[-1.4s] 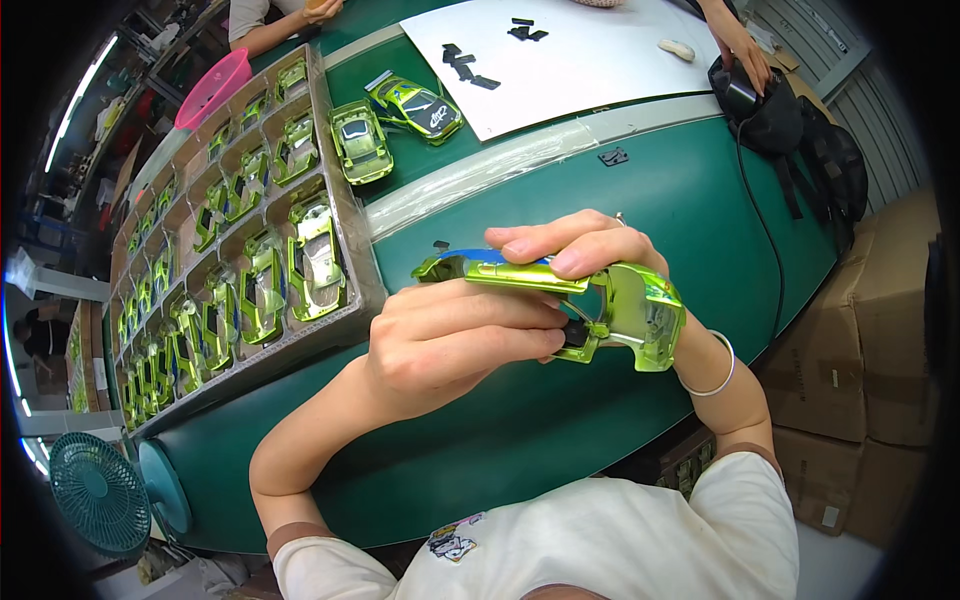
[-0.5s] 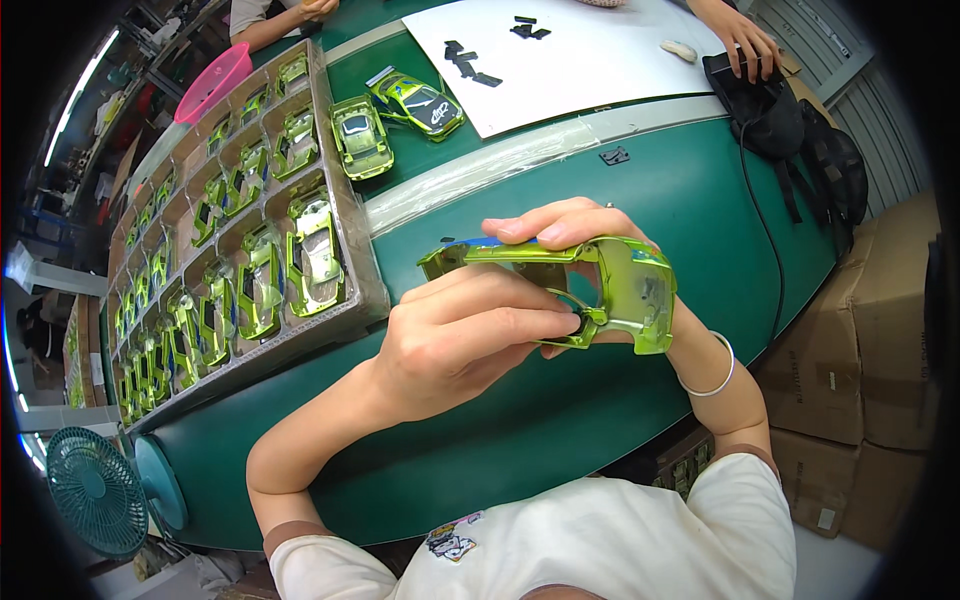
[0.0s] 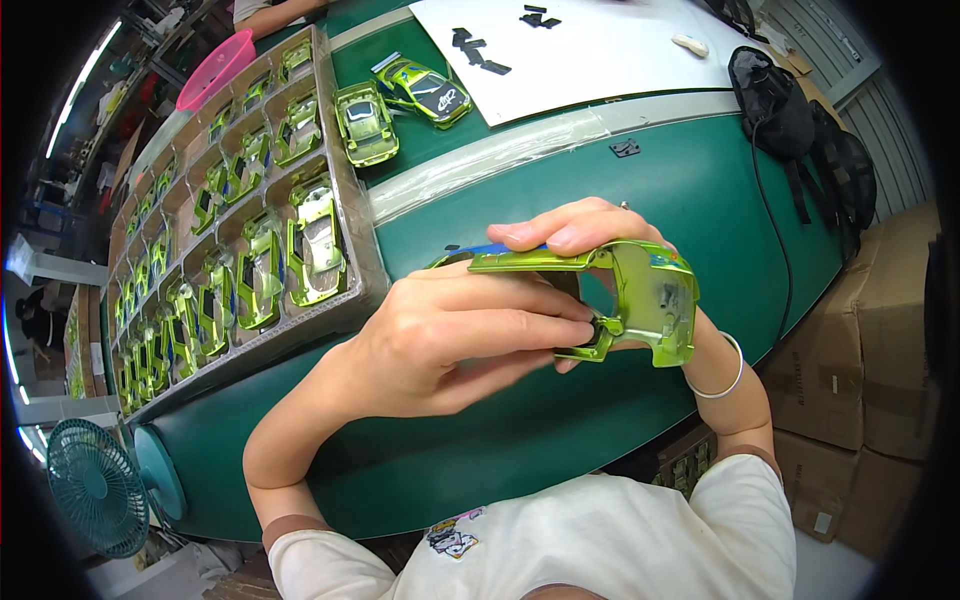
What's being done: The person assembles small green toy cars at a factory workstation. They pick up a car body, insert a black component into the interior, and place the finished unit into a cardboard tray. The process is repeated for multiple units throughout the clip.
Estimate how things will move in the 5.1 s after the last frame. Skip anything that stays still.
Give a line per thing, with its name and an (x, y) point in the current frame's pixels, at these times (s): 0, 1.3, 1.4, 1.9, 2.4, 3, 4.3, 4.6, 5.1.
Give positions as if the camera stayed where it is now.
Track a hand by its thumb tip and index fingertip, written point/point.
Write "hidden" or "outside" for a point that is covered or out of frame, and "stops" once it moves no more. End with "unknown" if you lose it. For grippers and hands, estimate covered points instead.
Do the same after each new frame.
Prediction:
green toy car body: (573, 295) (585, 310) (583, 304) (596, 319) (621, 328) (639, 348) (610, 297) (604, 294) (569, 246)
small black plastic insert: (591, 331) (599, 353) (599, 344) hidden hidden hidden hidden hidden hidden
left hand: (538, 353)/(576, 331) (556, 362)/(582, 346) (553, 356)/(575, 342) (543, 318)/(542, 214) (576, 385)/(581, 278) (572, 388)/(572, 298) (562, 364)/(548, 247) (558, 364)/(544, 248) (537, 330)/(497, 205)
right hand: (556, 364)/(551, 240) (560, 379)/(554, 243) (557, 376)/(550, 232) (551, 311)/(549, 255) (577, 320)/(607, 274) (569, 353)/(618, 320) (588, 289)/(577, 230) (582, 273)/(565, 217) (640, 305)/(592, 267)

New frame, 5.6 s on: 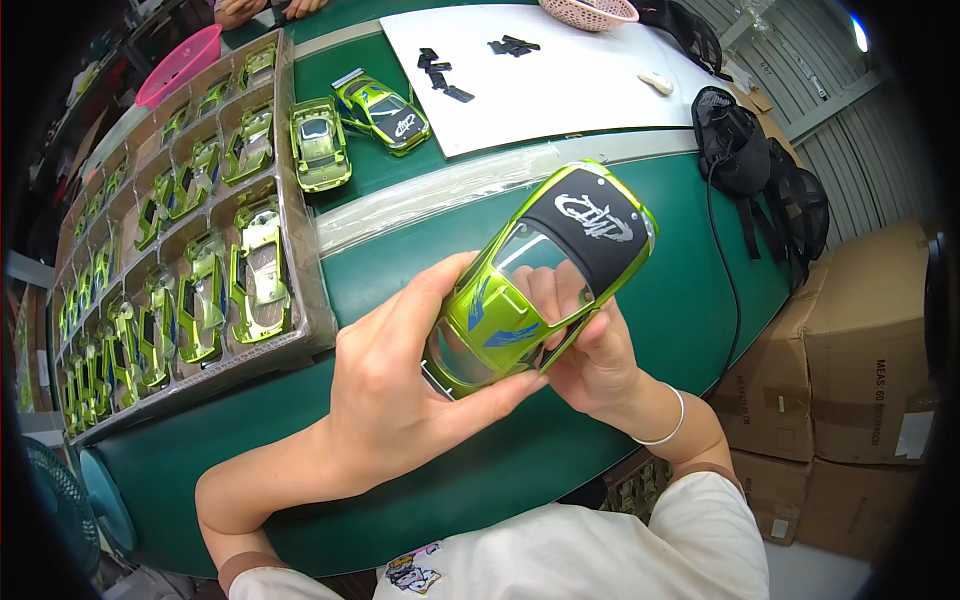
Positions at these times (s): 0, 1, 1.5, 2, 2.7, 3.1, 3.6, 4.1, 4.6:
green toy car body: (533, 285) (528, 262) (549, 356) (111, 222) (125, 234) stops
green toy car body: hidden (89, 275) (89, 275) (89, 275) (72, 244) (514, 186) (612, 183) (594, 194) (552, 301)
small black plastic insert: (458, 94) (458, 94) (458, 94) (458, 94) (458, 94) (458, 94) (458, 90) (491, 100) (530, 327)
left hand: (514, 378)/(474, 256) (507, 356)/(460, 246) (464, 326)/(550, 348) (128, 207)/(94, 216) (79, 245)/(68, 267) (472, 237)/(481, 205) (463, 102)/(466, 91) (474, 114)/(476, 96) (503, 348)/(518, 318)
right hand: (611, 330)/(563, 330) (556, 327)/(530, 249) (560, 401)/(570, 265) (508, 289)/(495, 220) (525, 263)/(493, 218) (589, 247)/(501, 203) (594, 182)/(599, 151) (539, 226)/(584, 152) (512, 364)/(568, 266)

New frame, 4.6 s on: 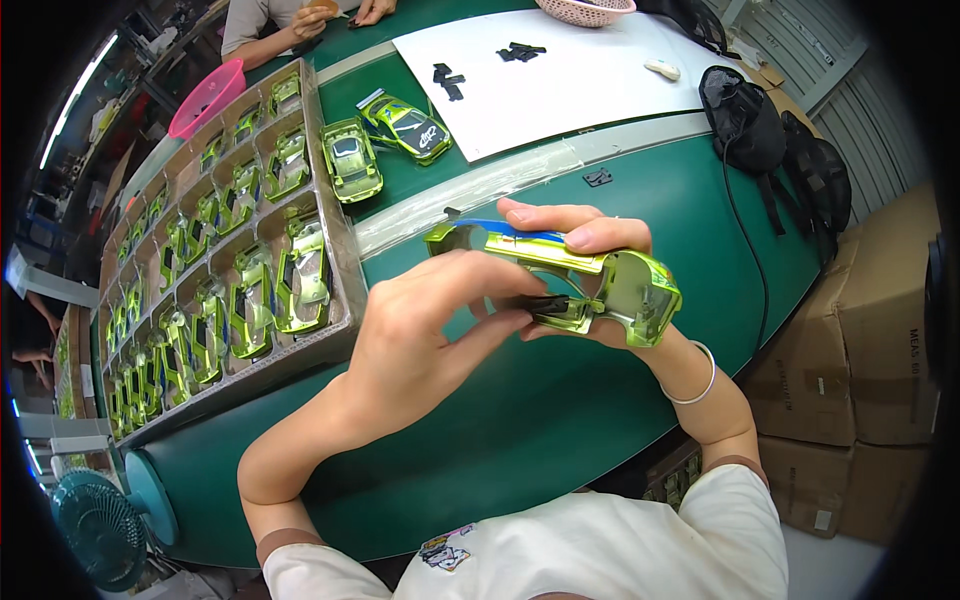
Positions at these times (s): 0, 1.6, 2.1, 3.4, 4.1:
green toy car body: (558, 277) (563, 304) (596, 362) (620, 350) (617, 346)
small black plastic insert: (543, 304) (562, 333) hidden hidden hidden
left hand: (521, 326)/(530, 295) (522, 357)/(532, 328) (552, 364)/(562, 275) (558, 393)/(553, 307) (556, 391)/(546, 296)
right hand: (529, 339)/(565, 242) (549, 378)/(557, 213) (562, 374)/(568, 347) (542, 352)/(582, 310) (541, 338)/(585, 302)

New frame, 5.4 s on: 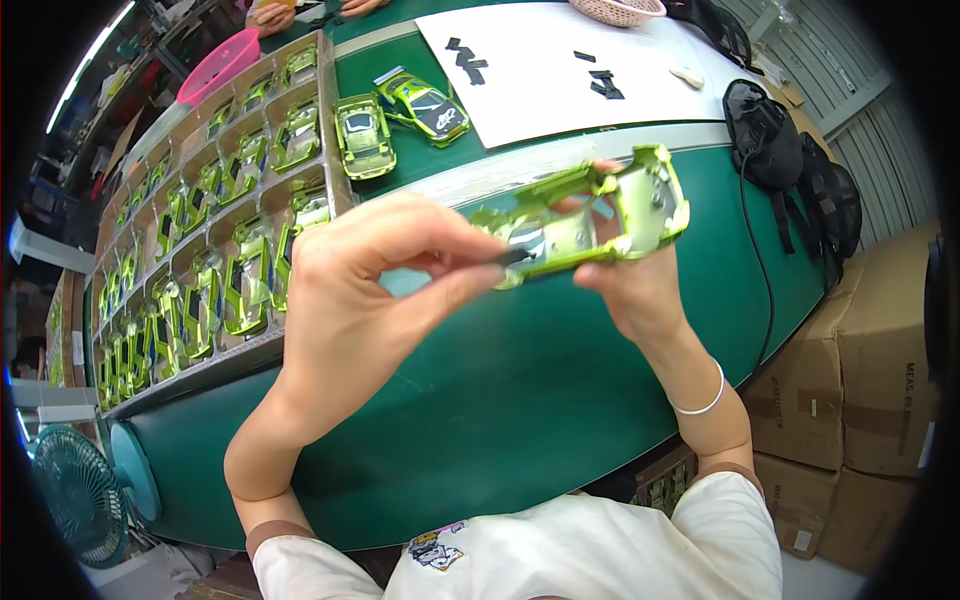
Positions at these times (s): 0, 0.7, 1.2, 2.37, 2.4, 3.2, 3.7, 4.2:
green toy car body: (582, 222) (540, 279) (523, 288) (476, 318) (478, 317) (479, 322) (484, 325) (489, 316)
small black plastic insert: (511, 256) (532, 249) (522, 248) hidden hidden hidden hidden hidden
left hand: (484, 283)/(492, 255) (508, 265)/(497, 252) (506, 263)/(522, 220) (517, 293)/(518, 263) (518, 293)/(518, 261) (499, 293)/(501, 265) (519, 297)/(524, 272) (526, 298)/(526, 261)
right hand: (565, 278)/(590, 160) (504, 350)/(545, 228) (496, 359)/(525, 238) (532, 289)/(542, 270) (529, 290)/(539, 271) (536, 293)/(544, 265) (536, 298)/(558, 292) (543, 291)/(554, 271)

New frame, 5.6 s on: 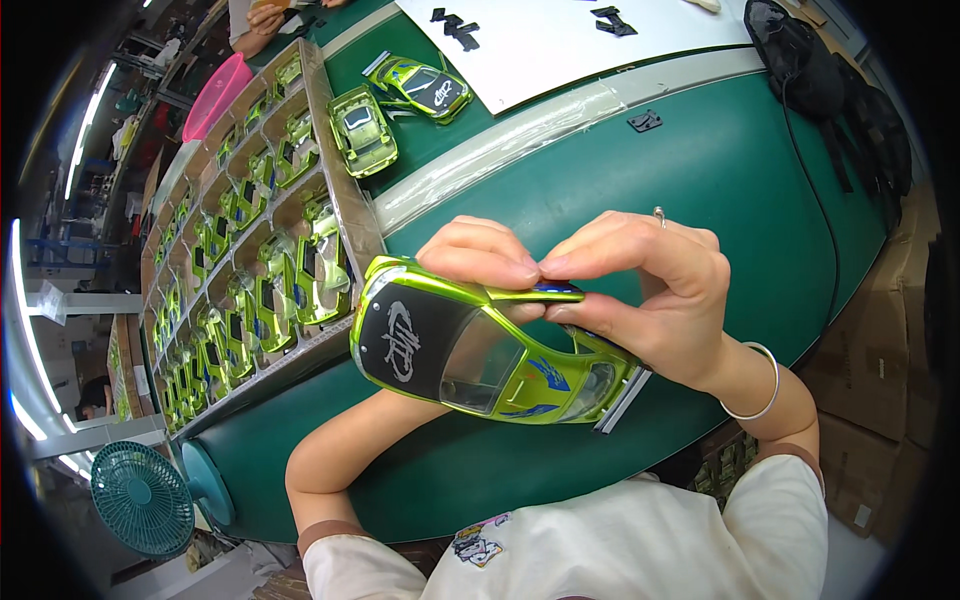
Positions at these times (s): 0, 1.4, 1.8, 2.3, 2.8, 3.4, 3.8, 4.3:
green toy car body: (487, 345) (585, 297) (598, 263) (575, 255) (486, 300) (474, 331) stops
left hand: (552, 309)/(520, 281) (526, 277)/(503, 225) (529, 248)/(509, 228) (519, 234)/(506, 224) (522, 280)/(511, 235) (519, 294)/(479, 255) (540, 301)/(520, 272) (544, 296)/(525, 267)
right hand: (549, 306)/(557, 268) (580, 397)/(570, 205) (558, 343)/(581, 189) (523, 324)/(553, 202) (531, 323)/(531, 191) (553, 296)/(544, 260) (556, 295)/(556, 280) (559, 288)/(553, 249)

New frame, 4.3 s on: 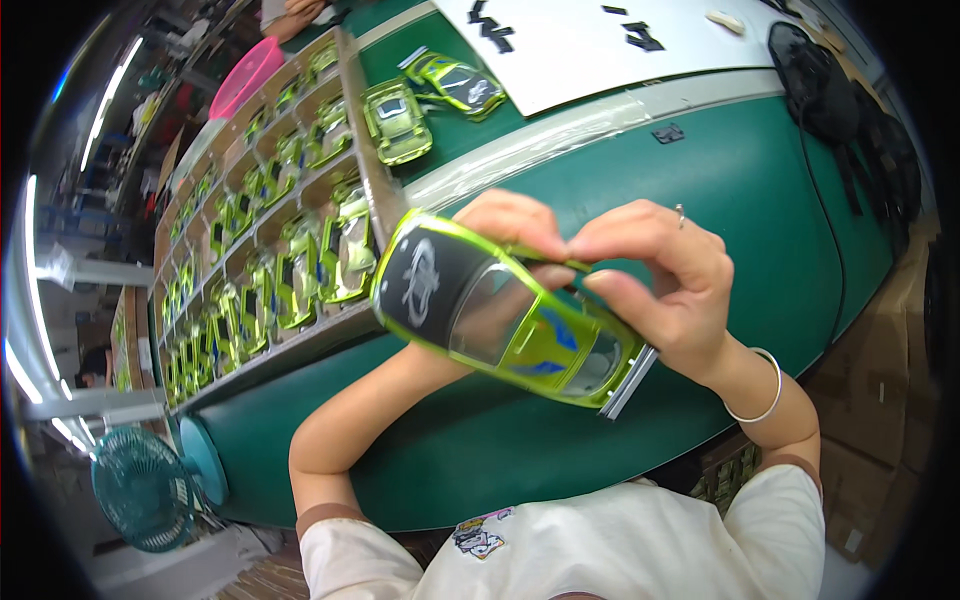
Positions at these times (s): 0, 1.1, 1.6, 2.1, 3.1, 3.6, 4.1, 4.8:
green toy car body: (507, 315) (487, 154) (191, 251) (204, 243) stops
green toy car body: (183, 283) (183, 283) (183, 283) (190, 255) (806, 107) (683, 223) (559, 277) (565, 270)
small black plastic insert: (667, 133) (667, 133) (667, 133) (667, 133) (662, 138) (649, 253) (571, 313) (560, 232)
left hand: (572, 284)/(557, 254) (519, 264)/(447, 97) (211, 229)/(190, 244) (199, 255)/(185, 272) (661, 144)/(656, 134) (628, 247)/(638, 223) (534, 336)/(546, 297) (536, 248)/(529, 222)
right hand: (589, 276)/(586, 238) (595, 298)/(612, 154) (579, 245)/(567, 208) (573, 246)/(562, 214) (791, 120)/(812, 95) (646, 281)/(689, 159) (557, 334)/(564, 192) (528, 337)/(565, 219)

